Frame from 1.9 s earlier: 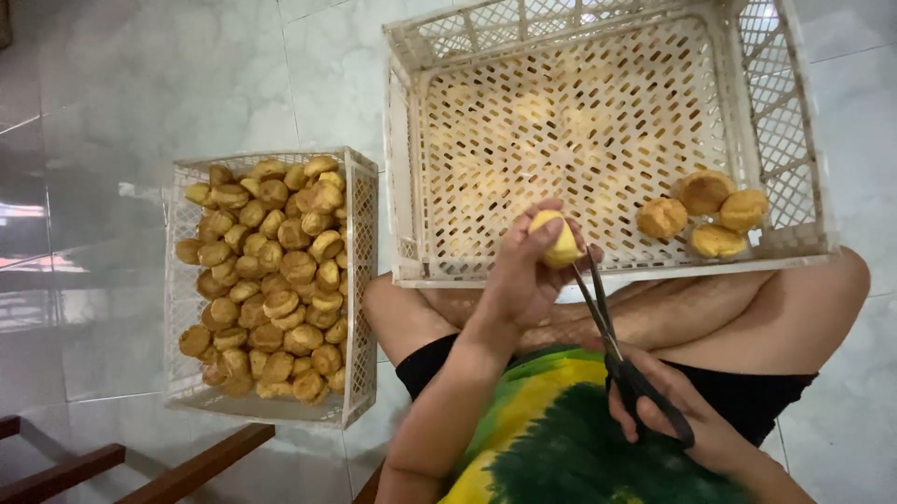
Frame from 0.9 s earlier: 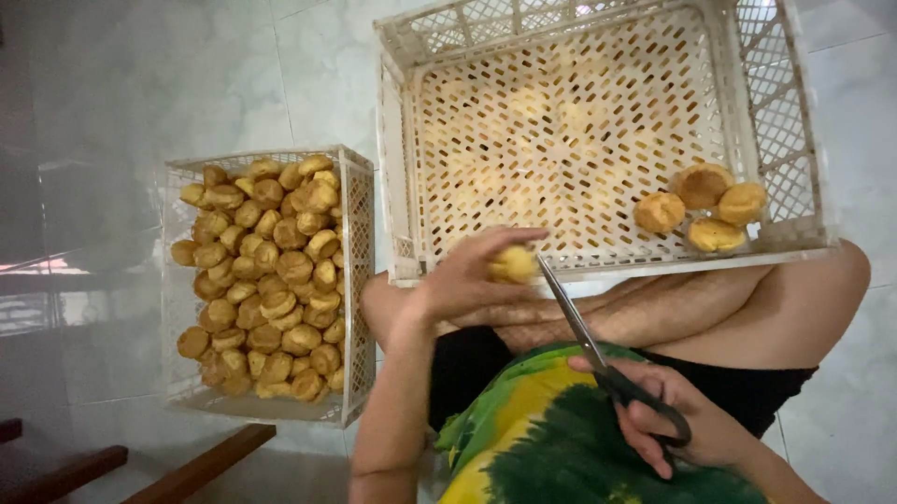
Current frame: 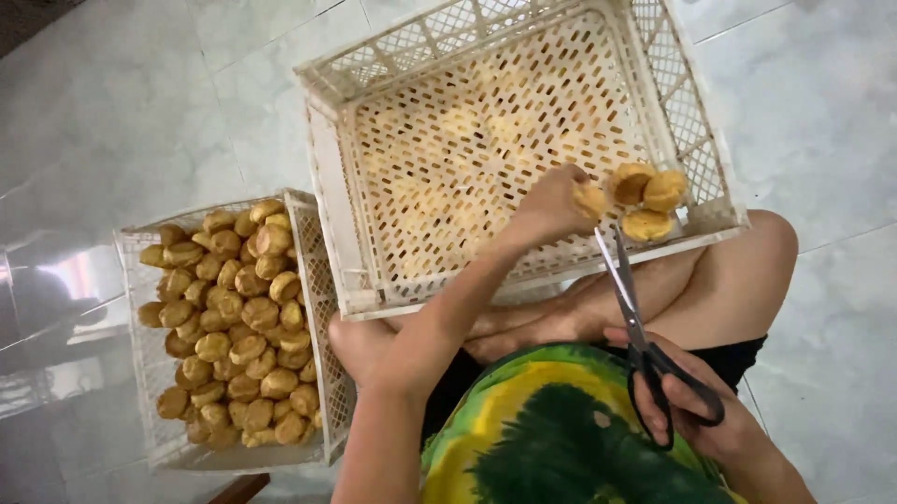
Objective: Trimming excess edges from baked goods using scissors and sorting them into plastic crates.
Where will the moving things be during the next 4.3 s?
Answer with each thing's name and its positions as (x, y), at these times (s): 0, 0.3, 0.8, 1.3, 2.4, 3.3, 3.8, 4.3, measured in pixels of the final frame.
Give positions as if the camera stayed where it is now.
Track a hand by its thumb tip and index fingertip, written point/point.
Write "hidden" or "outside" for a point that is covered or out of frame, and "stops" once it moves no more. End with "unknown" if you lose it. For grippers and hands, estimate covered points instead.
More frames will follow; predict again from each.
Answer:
black-handled scissors: (639, 346) (583, 346) (554, 356) (553, 370) (552, 380) (599, 351) (646, 340) (557, 362)
golden puff pastry: (590, 199) (482, 231) (447, 254) (446, 255) (460, 283) (142, 384) hidden hidden
golden puff pastry: (631, 183) (631, 183) (631, 183) (631, 183) (631, 183) (631, 183) (623, 181) (452, 246)
left hand: (590, 234)/(578, 199) (497, 249)/(482, 198) (451, 243)/(453, 219) (453, 241)/(457, 215) (491, 303)/(489, 248) (465, 234)/(439, 187) (630, 142)/(614, 168) (470, 235)/(489, 218)
right hand: (666, 373)/(607, 332) (597, 380)/(557, 330) (568, 393)/(530, 344) (570, 404)/(526, 355) (590, 408)/(529, 367) (629, 374)/(572, 344) (658, 373)/(598, 326) (594, 402)/(539, 356)

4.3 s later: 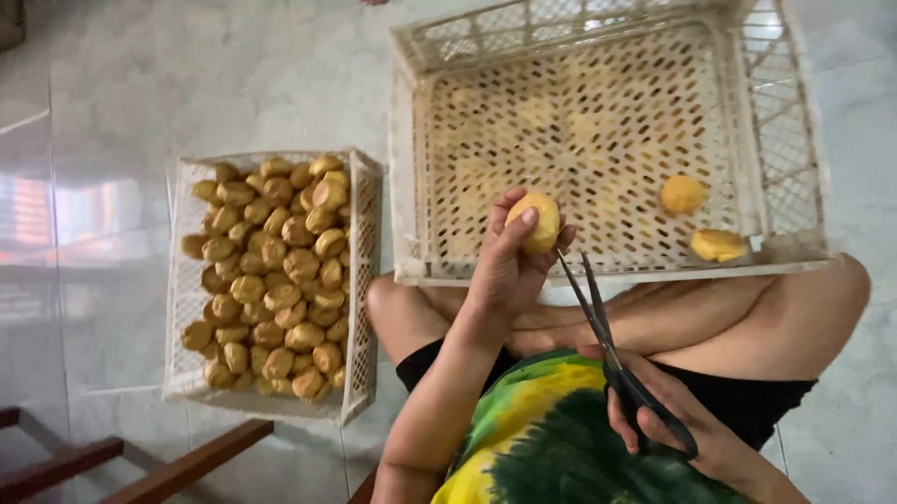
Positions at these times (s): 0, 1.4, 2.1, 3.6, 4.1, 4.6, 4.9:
black-handled scissors: (612, 360) (604, 366) (599, 367) (699, 350) (613, 359) (608, 363) (604, 370)
golden puff pastry: (534, 223) (535, 258) (529, 287) hidden hidden hidden hidden
golden puff pastry: (683, 195) (683, 195) (683, 195) (657, 183) (543, 219) (542, 230) (537, 229)
left hand: (542, 220)/(558, 208) (542, 273)/(543, 227) (521, 330)/(563, 242) (662, 211)/(663, 171) (537, 202)/(539, 181) (532, 209)/(540, 193) (529, 209)/(536, 193)
right hand: (654, 403)/(587, 352) (645, 402)/(574, 349) (658, 404)/(571, 371) (714, 382)/(666, 332) (634, 399)/(582, 345) (636, 403)/(578, 350) (632, 408)/(575, 352)

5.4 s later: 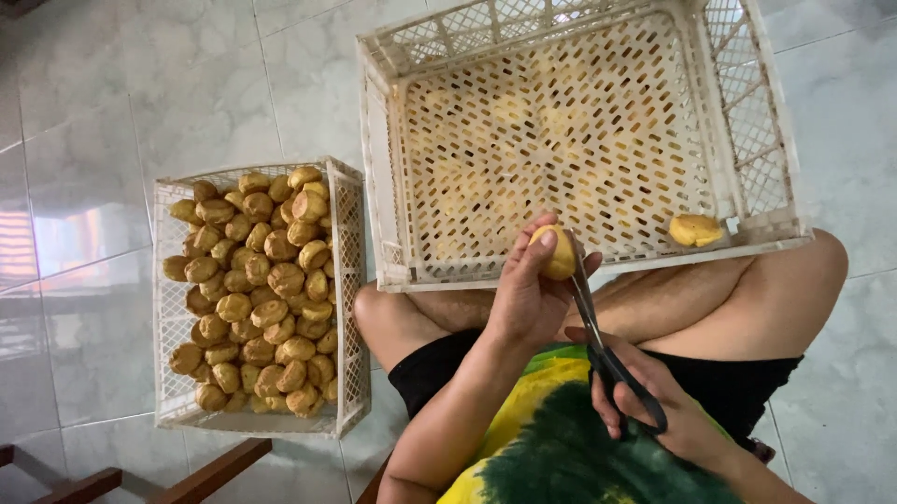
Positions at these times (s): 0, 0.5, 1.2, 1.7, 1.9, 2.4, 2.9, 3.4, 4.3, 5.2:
black-handled scissors: (597, 346) (613, 359) (649, 353) (679, 358) (707, 355) (785, 365) (589, 370) (589, 374) (587, 368) (599, 369)
golden puff pastry: (552, 252) (546, 254) (322, 256) hidden hidden hidden hidden hidden hidden hidden
golden puff pastry: (695, 230) (695, 230) (695, 230) (695, 230) (680, 226) (460, 236) (474, 242) (476, 251) (512, 281) (499, 275)
left hand: (546, 238)/(548, 219) (562, 272)/(564, 222) (363, 266)/(323, 236) (688, 236)/(717, 237) (672, 235)/(667, 221) (473, 220)/(471, 192) (469, 214)/(486, 194) (471, 223)/(489, 200) (522, 270)/(524, 236) (526, 279)/(534, 238)
right hand: (616, 382)/(570, 333) (661, 382)/(580, 345) (681, 372)/(611, 341) (709, 389)/(642, 342) (733, 383)/(671, 336) (795, 392)/(796, 416) (619, 425)/(558, 360) (618, 427)/(559, 363) (619, 416)/(554, 352) (653, 396)/(570, 365)

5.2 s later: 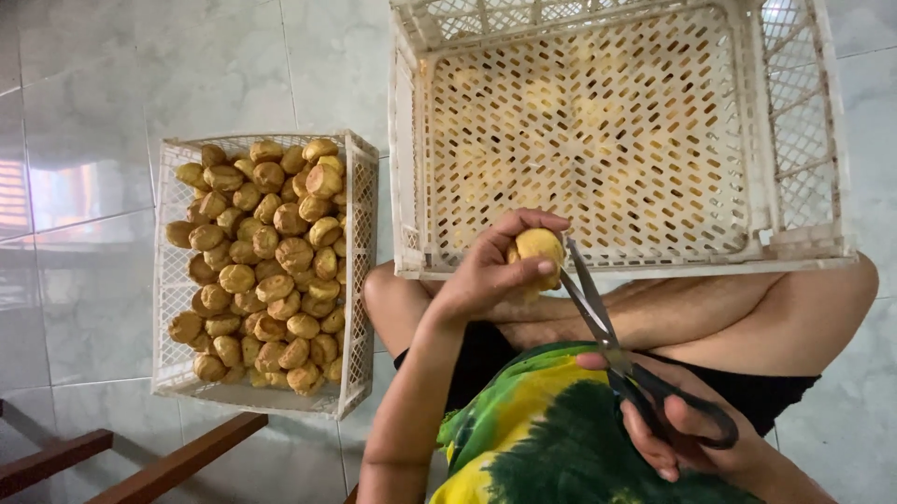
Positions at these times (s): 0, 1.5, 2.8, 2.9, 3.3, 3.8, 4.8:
black-handled scissors: (618, 364) (643, 349) (789, 262) (779, 265) (713, 292) (600, 344) (607, 362)
white perforated plastic crate: (603, 133) (603, 133) outside outside (301, 39) stops
golden puff pastry: hidden hidden hidden hidden hidden (518, 212) (538, 257)
left hand: (549, 268)/(560, 226) (327, 304)/(312, 298) (266, 43)/(258, 48) (333, 53)/(317, 46) (508, 171)/(515, 156) (516, 203)/(514, 179) (555, 277)/(553, 225)
right hand: (676, 394)/(586, 358) (684, 367)/(616, 347) (749, 289)/(768, 238) (744, 296)/(761, 245) (686, 328)/(694, 268) (625, 384)/(572, 333) (641, 386)/(574, 346)

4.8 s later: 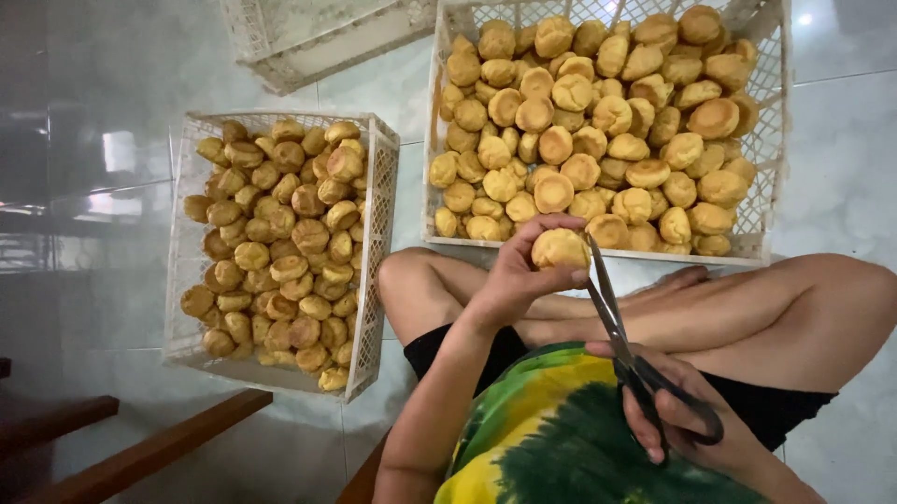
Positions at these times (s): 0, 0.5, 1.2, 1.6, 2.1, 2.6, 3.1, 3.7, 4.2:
black-handled scissors: (625, 361) (605, 350) (571, 257) (543, 268) (539, 271) (497, 258) (522, 260) (525, 251) (552, 267)
golden puff pastry: (561, 253) (526, 245) hidden hidden hidden hidden hidden hidden hidden
left hand: (577, 274)/(578, 223) (510, 261)/(534, 214) (270, 210)/(254, 204) (289, 260)/(275, 268) (227, 211)/(184, 180) (261, 228)/(212, 219) (187, 226)/(158, 222) (180, 128)/(159, 128) (315, 127)/(303, 106)
right hand: (661, 386)/(589, 344) (628, 379)/(586, 353) (582, 279)/(555, 255) (550, 284)/(526, 264) (545, 284)/(524, 274) (504, 272)/(485, 259) (527, 275)/(510, 261) (533, 266)/(513, 250) (556, 283)/(536, 264)

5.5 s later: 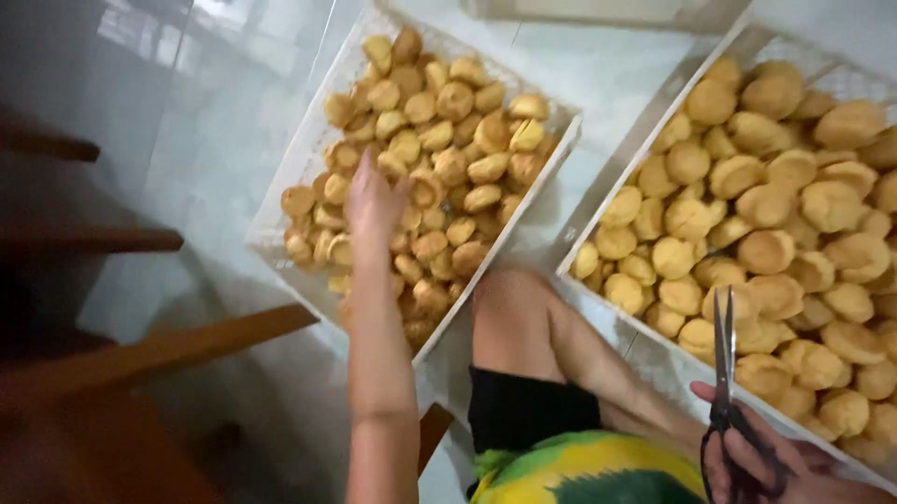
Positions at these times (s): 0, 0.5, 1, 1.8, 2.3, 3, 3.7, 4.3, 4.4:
black-handled scissors: (723, 406) (755, 441) (788, 477) outside outside outside outside outside outside
white perforated plastic crate: (603, 10) outside (463, 75) (424, 233) stops
golden puff pastry: hidden hidden hidden hidden hidden (829, 396) (840, 450) (883, 499) (886, 503)
left hand: (408, 184)/(379, 168) outside/(632, 1) (382, 175)/(393, 163) (296, 351)/(301, 339) (442, 248)/(407, 226) (810, 414)/(797, 363) (863, 432)/(859, 402) outside outside

